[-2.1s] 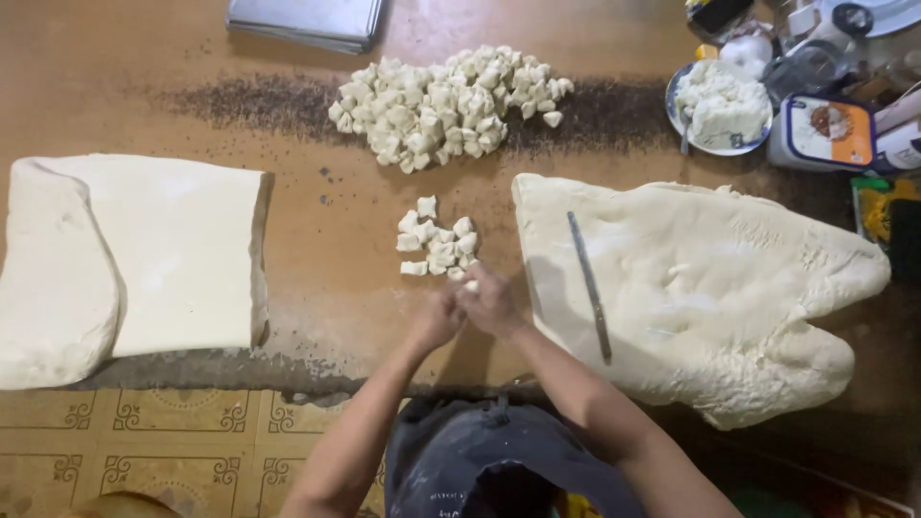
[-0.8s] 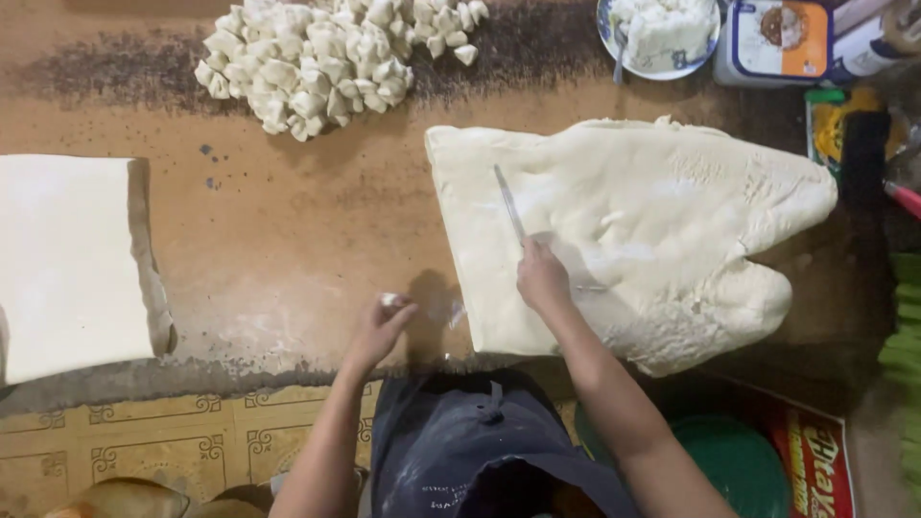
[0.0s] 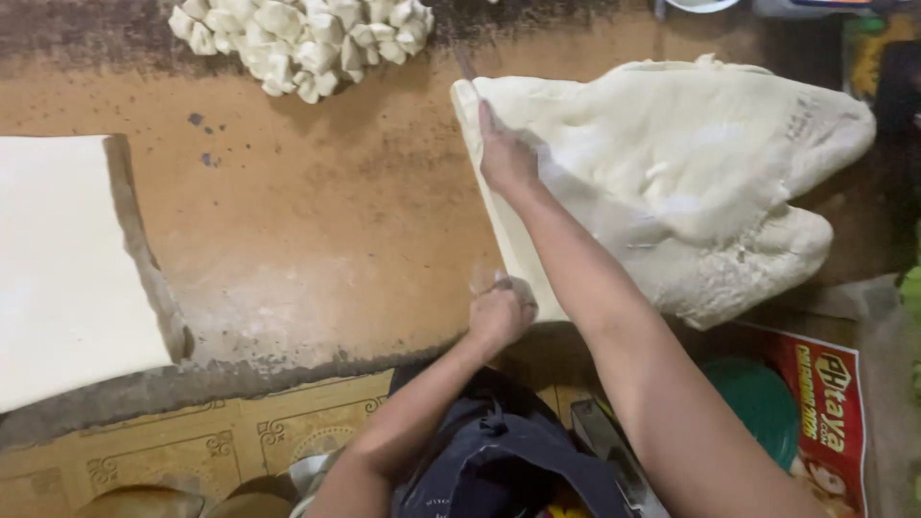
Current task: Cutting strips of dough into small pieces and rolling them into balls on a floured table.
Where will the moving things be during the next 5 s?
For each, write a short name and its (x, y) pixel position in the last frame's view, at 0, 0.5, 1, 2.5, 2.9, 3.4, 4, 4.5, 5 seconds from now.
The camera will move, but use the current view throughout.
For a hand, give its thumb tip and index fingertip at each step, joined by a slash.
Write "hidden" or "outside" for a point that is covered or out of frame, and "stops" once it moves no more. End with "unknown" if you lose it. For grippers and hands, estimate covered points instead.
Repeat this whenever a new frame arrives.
long knife: (471, 81) (572, 418) (488, 98) (555, 241) (624, 400) (571, 187) (587, 226) stops
dough strip: hidden (489, 204) (460, 212) stops
dough strip: hidden hidden hidden (526, 215) (543, 239) (527, 231) stops
left hand: (528, 311)/(522, 311) (498, 311)/(494, 323) (514, 326)/(507, 321) (548, 315)/(541, 315) (514, 342)/(503, 334) (437, 320)/(437, 314) (460, 299)/(459, 291) (477, 417)/(470, 395) (308, 366)/(360, 374)
right hand: (493, 156)/(483, 113) (594, 442)/(576, 397) (500, 153)/(496, 105) (568, 282)/(554, 232) (626, 421)/(618, 381) (538, 250)/(535, 246) (598, 268)/(603, 267) (651, 164)/(625, 190) (333, 397)/(294, 350)

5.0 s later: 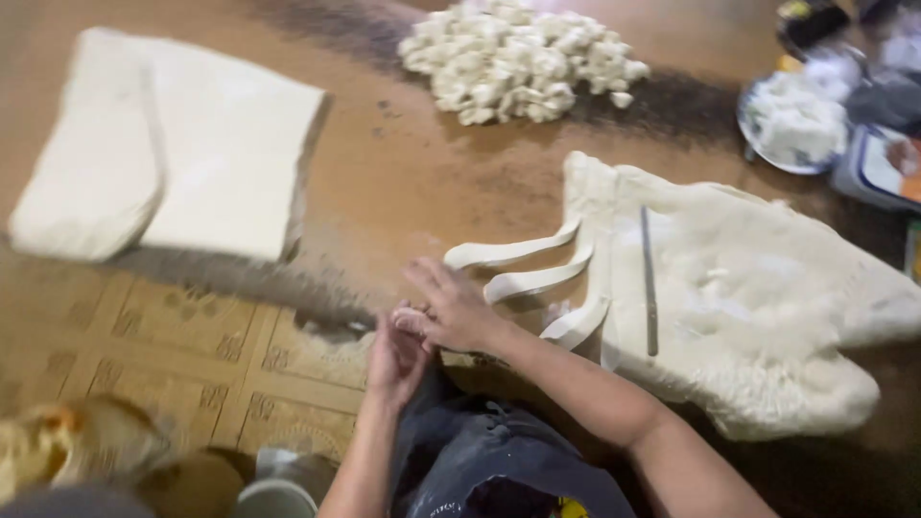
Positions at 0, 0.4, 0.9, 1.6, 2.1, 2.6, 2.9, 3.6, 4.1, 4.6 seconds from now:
dough strip: (547, 243) (553, 254) (503, 202) (410, 227) (417, 232) (413, 239) (411, 224) (403, 231) (401, 236) (401, 223)
left hand: (386, 301)/(423, 325) (461, 269)/(466, 254) (420, 243)/(415, 234) (507, 220)/(515, 180) (503, 260)/(495, 263) (503, 245)/(498, 245) (490, 252)/(513, 213) (492, 240)/(518, 203) (482, 259)/(508, 203) (479, 250)/(505, 211)
right hand: (405, 322)/(396, 270) (560, 165)/(577, 152) (578, 215)/(603, 219) (492, 193)/(495, 195) (508, 219)/(522, 226) (499, 218)/(511, 223) (500, 239)/(512, 209) (485, 230)/(490, 223) (484, 245)/(498, 232) (489, 241)/(505, 209)

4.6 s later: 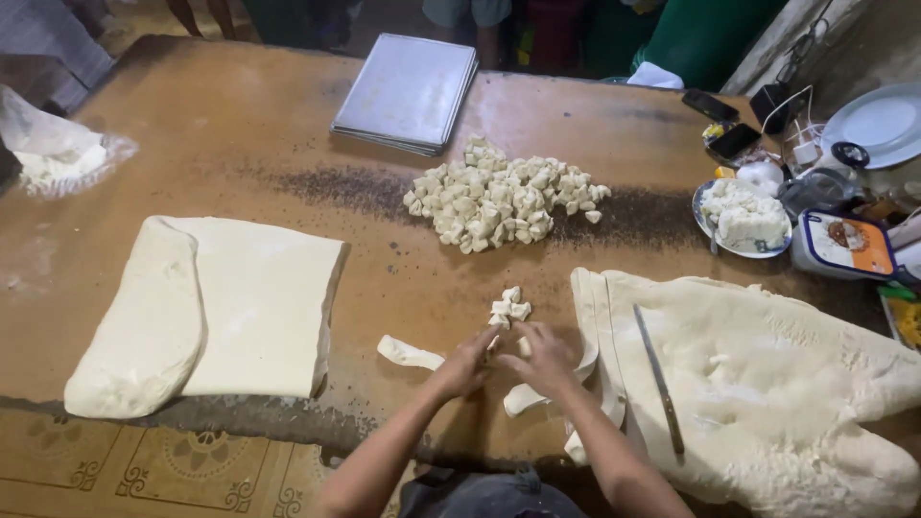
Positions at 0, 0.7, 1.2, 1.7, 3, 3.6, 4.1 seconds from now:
dough strip: (417, 357) (411, 365) (411, 352) (402, 350) (482, 351) (502, 362) hidden
left hand: (494, 377)/(512, 338) (482, 364)/(500, 314) (472, 371)/(491, 325) (467, 368)/(480, 342) (497, 369)/(497, 359) (516, 370)/(506, 372) (508, 384)/(516, 390)
right hand: (500, 365)/(511, 334) (478, 351)/(482, 349) (472, 365)/(487, 340) (482, 349)/(505, 324) (501, 349)/(509, 325) (508, 351)/(524, 327) (514, 339)/(527, 340)

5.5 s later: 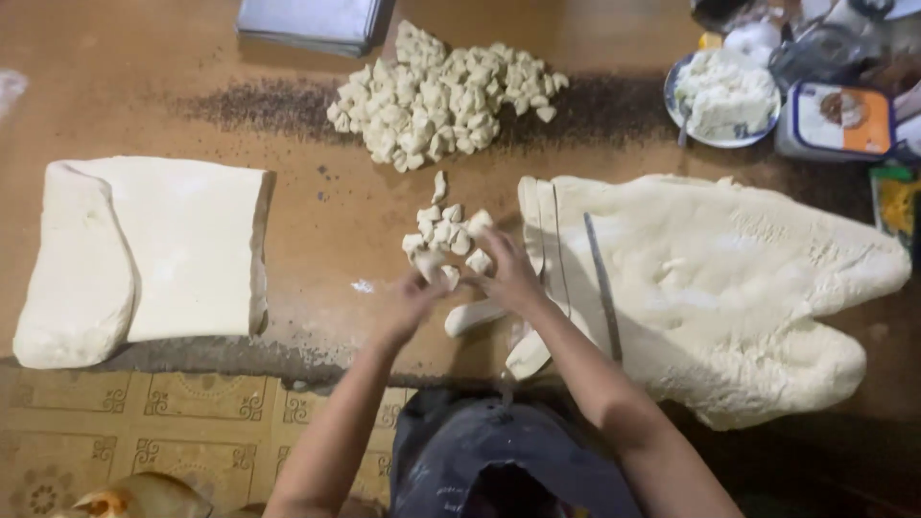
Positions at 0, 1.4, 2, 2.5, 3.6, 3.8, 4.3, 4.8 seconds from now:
dough strip: (534, 259) (518, 302) (361, 269) (362, 275) (371, 267) (368, 264) (359, 271) (356, 270)
left hand: (457, 284)/(456, 274) (491, 320)/(496, 293) (466, 277)/(464, 259) (445, 243)/(443, 231) (447, 284)/(450, 246) (452, 258)/(460, 234) (436, 275)/(451, 224) (429, 287)/(440, 233)
right hand: (464, 276)/(480, 232) (484, 222)/(491, 214) (428, 270)/(433, 265) (429, 234)/(426, 216) (458, 275)/(462, 255) (435, 258)/(439, 250) (433, 269)/(441, 257) (423, 281)/(436, 254)

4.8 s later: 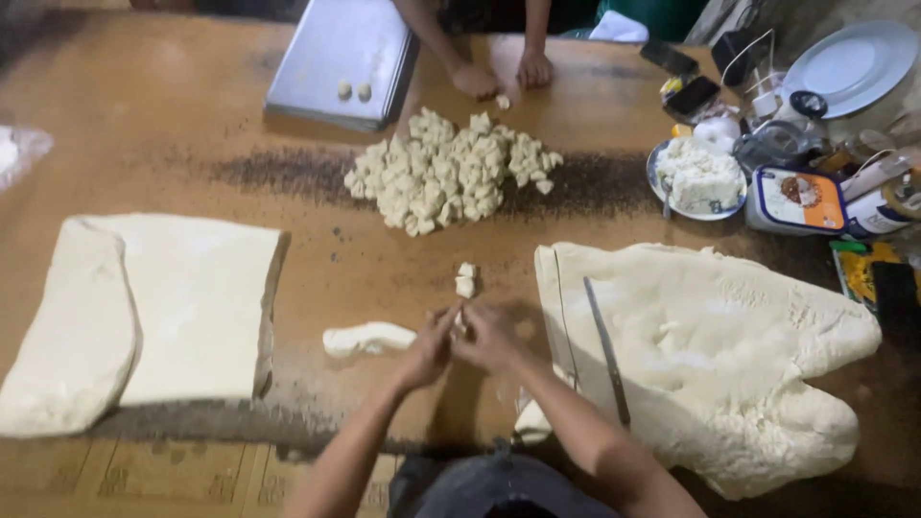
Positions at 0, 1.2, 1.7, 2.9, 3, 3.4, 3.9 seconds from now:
dough strip: (377, 338) (353, 338) (365, 352) (446, 336) (439, 328) (470, 362) (466, 331)
left hand: (450, 356)/(462, 303) (410, 346)/(426, 286) (445, 347)/(444, 304) (455, 350)/(442, 346) (435, 351)/(446, 308) (477, 353)/(478, 359) (459, 347)/(467, 340)
right hand: (447, 350)/(458, 323) (409, 333)/(417, 321) (441, 332)/(450, 304) (453, 329)/(476, 305) (434, 347)/(448, 323) (472, 316)/(488, 309) (446, 327)/(456, 322)

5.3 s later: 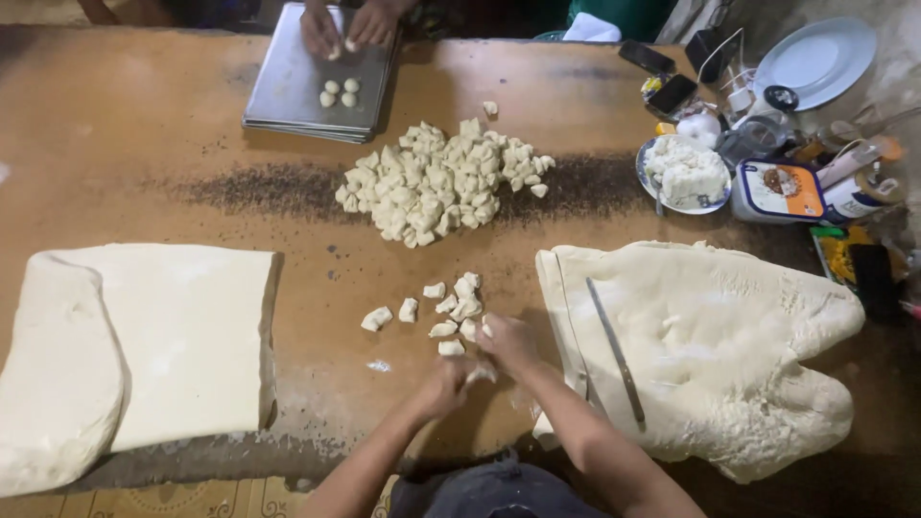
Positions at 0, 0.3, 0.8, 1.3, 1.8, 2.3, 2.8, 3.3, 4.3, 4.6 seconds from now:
dough strip: (564, 345) (564, 345) (564, 345) (564, 345) (564, 345) (564, 345) (546, 330) (379, 355) (407, 368) (370, 389)
handful of dough pieces: (449, 309) (449, 309) (449, 309) (449, 309) (476, 265) hidden hidden hidden hidden hidden
left hand: (485, 371)/(487, 374) (453, 348)/(458, 295) (468, 358)/(470, 318) (467, 365)/(482, 355) (484, 295)/(479, 255) (495, 345)/(500, 340) (520, 399)/(523, 383) (450, 381)/(455, 333) (485, 391)/(486, 396) (444, 361)/(447, 307)
right hand: (475, 330)/(489, 325) (448, 342)/(455, 331) (464, 345)/(473, 316) (464, 315)/(482, 304) (464, 294)/(479, 254) (501, 244)/(511, 243) (527, 265)/(543, 263) (473, 353)/(493, 361) (484, 340)/(489, 345) (444, 363)/(445, 343)

